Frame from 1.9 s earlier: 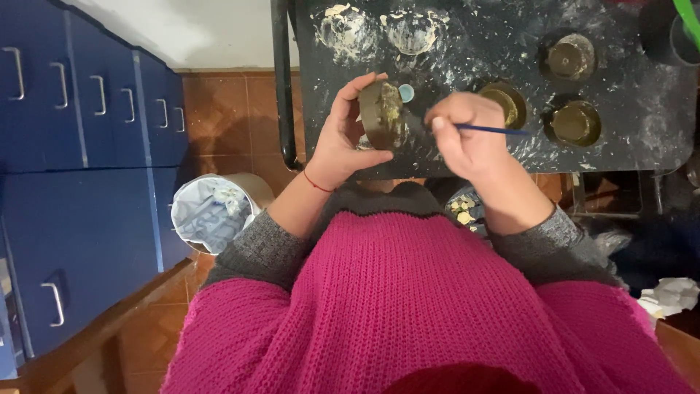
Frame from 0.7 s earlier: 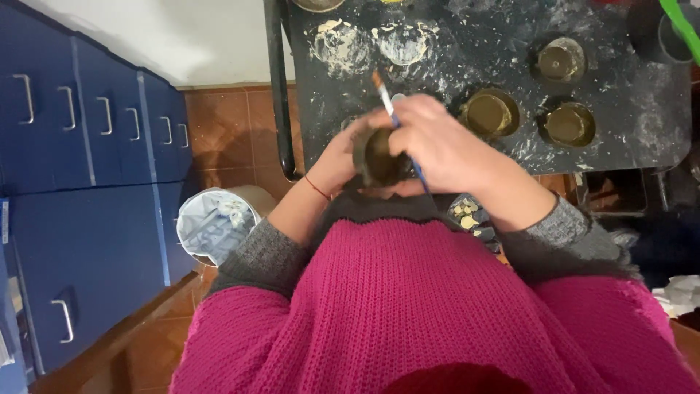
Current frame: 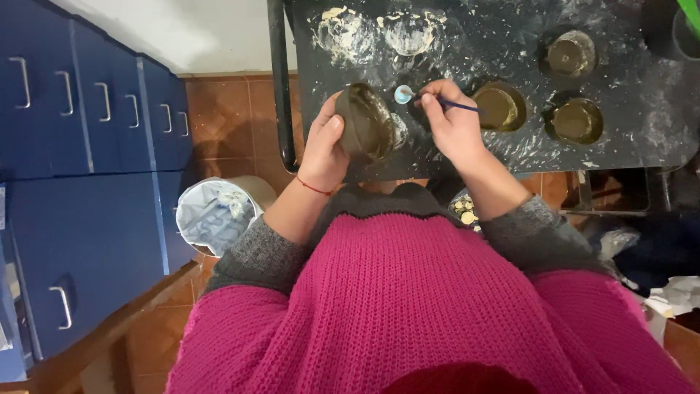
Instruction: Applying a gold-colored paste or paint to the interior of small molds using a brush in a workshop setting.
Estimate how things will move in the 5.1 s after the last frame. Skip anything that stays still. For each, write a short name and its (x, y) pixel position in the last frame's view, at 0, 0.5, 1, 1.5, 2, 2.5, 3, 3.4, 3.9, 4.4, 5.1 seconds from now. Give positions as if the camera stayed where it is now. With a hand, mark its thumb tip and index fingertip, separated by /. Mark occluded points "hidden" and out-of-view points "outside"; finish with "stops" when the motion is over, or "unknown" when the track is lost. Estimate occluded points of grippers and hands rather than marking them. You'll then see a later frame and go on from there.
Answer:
round brass mold: (365, 123) (370, 122) (380, 123) (375, 125) (377, 127) (396, 120) (483, 23) (475, 30) (486, 54) stops
round brass mold: (571, 55) (571, 55) (571, 55) (571, 55) (571, 55) (571, 55) (571, 55) (571, 55) (561, 38) (422, 122) (352, 136)
blue-handled paintbrush: (442, 101) (442, 98) (449, 131) (441, 126) (451, 132) (431, 116) (500, 12) (495, 24) (582, 30) (462, 106) (433, 125)
left hand: (337, 117)/(354, 93) (343, 112)/(364, 94) (352, 102)/(372, 95) (355, 103)/(373, 98) (361, 113)/(372, 100) (387, 152)/(382, 92) (381, 152)/(388, 128) (381, 146)/(386, 127) (381, 147)/(387, 128) (408, 156)/(418, 82) (307, 111)/(367, 122)
right hand: (426, 95)/(424, 97) (425, 93)/(424, 95) (421, 120)/(430, 131) (410, 122)/(417, 130) (419, 127)/(424, 142) (397, 163)/(420, 109) (482, 59)/(493, 10) (475, 70)/(486, 24) (551, 75)/(570, 30) (416, 166)/(451, 108) (421, 120)/(419, 116)

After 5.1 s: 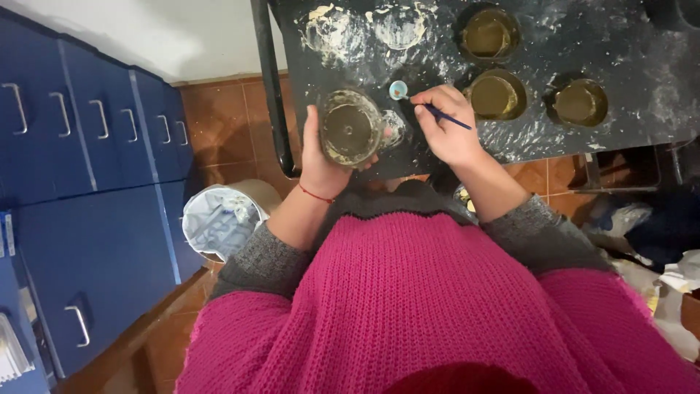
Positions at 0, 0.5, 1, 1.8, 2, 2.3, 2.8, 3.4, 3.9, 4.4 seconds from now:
round brass mold: (351, 128) (362, 132) (368, 129) (377, 134) (377, 134) (366, 125) (360, 127) (368, 129) stops
blue-handled paintbrush: (433, 111) (437, 101) (467, 90) (423, 133) (435, 151) (443, 127) (425, 103) (418, 150) (436, 119) (423, 162)
left hand: (305, 107)/(365, 113) (325, 109)/(372, 107) (330, 107)/(373, 105) (349, 107)/(386, 110) (348, 105)/(386, 108) (334, 103)/(372, 101) (326, 105)/(365, 104) (339, 104)/(374, 102) (341, 105)/(379, 114) (341, 103)/(378, 108)
right hand: (421, 106)/(418, 102) (420, 97)/(419, 95) (453, 81)/(445, 82) (404, 137)/(404, 143) (399, 163)/(398, 164) (416, 137)/(410, 143) (413, 99)/(412, 96) (398, 138)/(400, 139) (406, 126)/(403, 137) (398, 154)/(394, 148)

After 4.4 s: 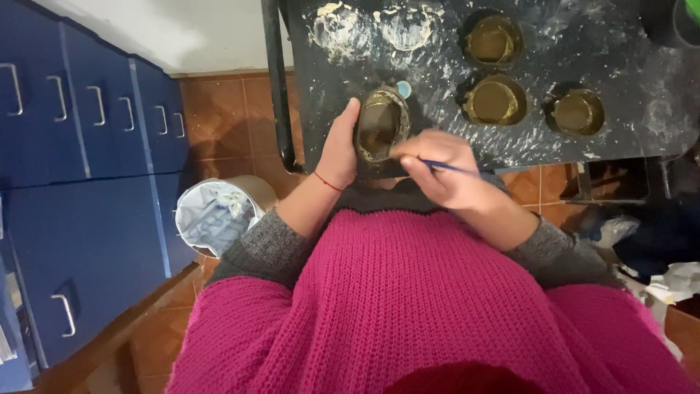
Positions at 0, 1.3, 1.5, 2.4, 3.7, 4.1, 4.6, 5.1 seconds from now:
round brass mold: (382, 126) (381, 125) (377, 123) (374, 110) (361, 99) (370, 102) stops
blue-handled paintbrush: (432, 163) (426, 130) (445, 121) (428, 127) (458, 101) (438, 117) (442, 110) (459, 102)
left hand: (352, 99)/(389, 107) (353, 102)/(389, 114) (345, 101)/(382, 103) (340, 112)/(365, 68) (371, 136)/(345, 68) (382, 142)/(354, 68) (388, 144)/(359, 71) (387, 138)/(357, 75)
right hand: (408, 153)/(404, 147) (397, 137)/(391, 144) (416, 124)/(413, 134) (411, 121)/(410, 131) (442, 93)/(439, 88) (420, 110)/(419, 113) (422, 105)/(426, 114) (441, 94)/(433, 101)

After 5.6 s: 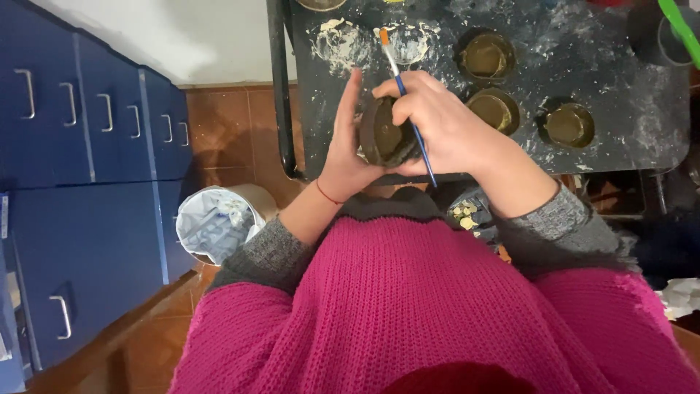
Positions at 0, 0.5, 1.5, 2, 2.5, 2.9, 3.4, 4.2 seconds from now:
round brass mold: (388, 131) (370, 152) (366, 117) (378, 119) (373, 116) (375, 118) (374, 119) (393, 132)
blue-handled paintbrush: (408, 107) (404, 123) (440, 100) (438, 125) (439, 128) (445, 138) (452, 123) (425, 121)
left hand: (410, 157)/(364, 85) (339, 147)/(380, 122) (350, 132)/(359, 95) (361, 129)/(372, 99) (362, 135)/(369, 93) (369, 143)/(363, 86) (374, 157)/(361, 85) (373, 172)/(368, 83)
right hand: (391, 164)/(402, 113) (401, 181)/(383, 152) (426, 99)/(424, 100) (413, 118)/(419, 127) (416, 122)/(420, 129) (418, 132)/(425, 139) (419, 122)/(423, 137) (392, 172)/(416, 116)

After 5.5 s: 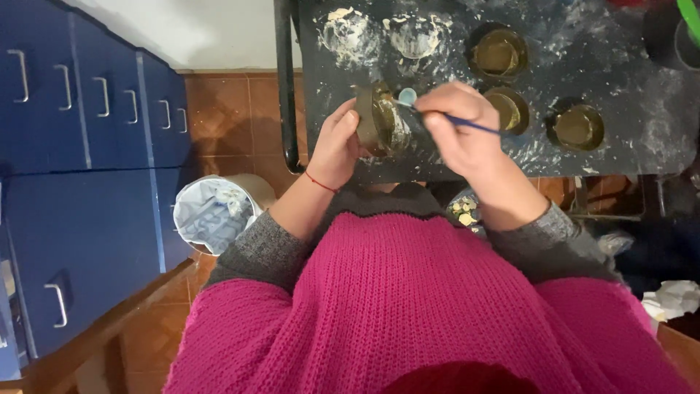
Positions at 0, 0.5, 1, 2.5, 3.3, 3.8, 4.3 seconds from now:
round brass mold: (377, 118) (384, 123) (385, 123) (388, 119) (548, 96) (554, 102) (530, 141)
blue-handled paintbrush: (451, 118) (448, 121) (463, 117) (508, 130) (561, 110) (584, 93) (417, 161)
small light-blue cup: (408, 96) (408, 96) (408, 96) (408, 96) (408, 96) (368, 132) (278, 261)
left hand: (349, 109)/(376, 96) (363, 119)/(384, 99) (367, 126)/(381, 90) (384, 156)/(367, 74) (396, 176)/(389, 120) (373, 138)/(359, 112) (302, 236)/(284, 233)
right hand: (439, 107)/(431, 108) (427, 118)/(429, 126) (441, 112)/(436, 125) (494, 116)/(477, 106) (521, 128)/(566, 85) (529, 128)/(574, 98) (426, 186)/(397, 164)

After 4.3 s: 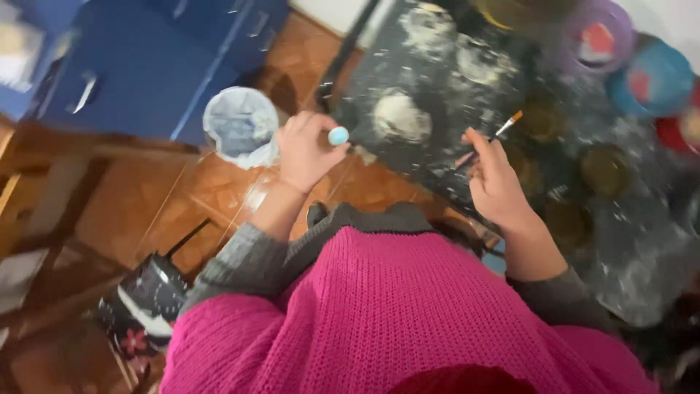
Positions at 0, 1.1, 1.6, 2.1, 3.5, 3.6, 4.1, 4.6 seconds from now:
blue-handled paintbrush: (489, 140) (225, 223) (140, 229) (128, 219) (122, 243) (117, 243) hidden hidden
small light-blue cup: (338, 136) outside hidden hidden hidden hidden hidden hidden
small wooden drawer: hidden (102, 263) (102, 263) (102, 263) (115, 250) (116, 252) (89, 242) (81, 240)
left hand: (348, 147)/(336, 133) outside unknown
right hand: (480, 169)/(471, 132) (227, 230)/(225, 221) (146, 232)/(143, 225) (131, 221)/(129, 214) (139, 224)/(131, 227) (143, 220)/(136, 223) (201, 182)/(198, 182) (256, 162)/(253, 159)

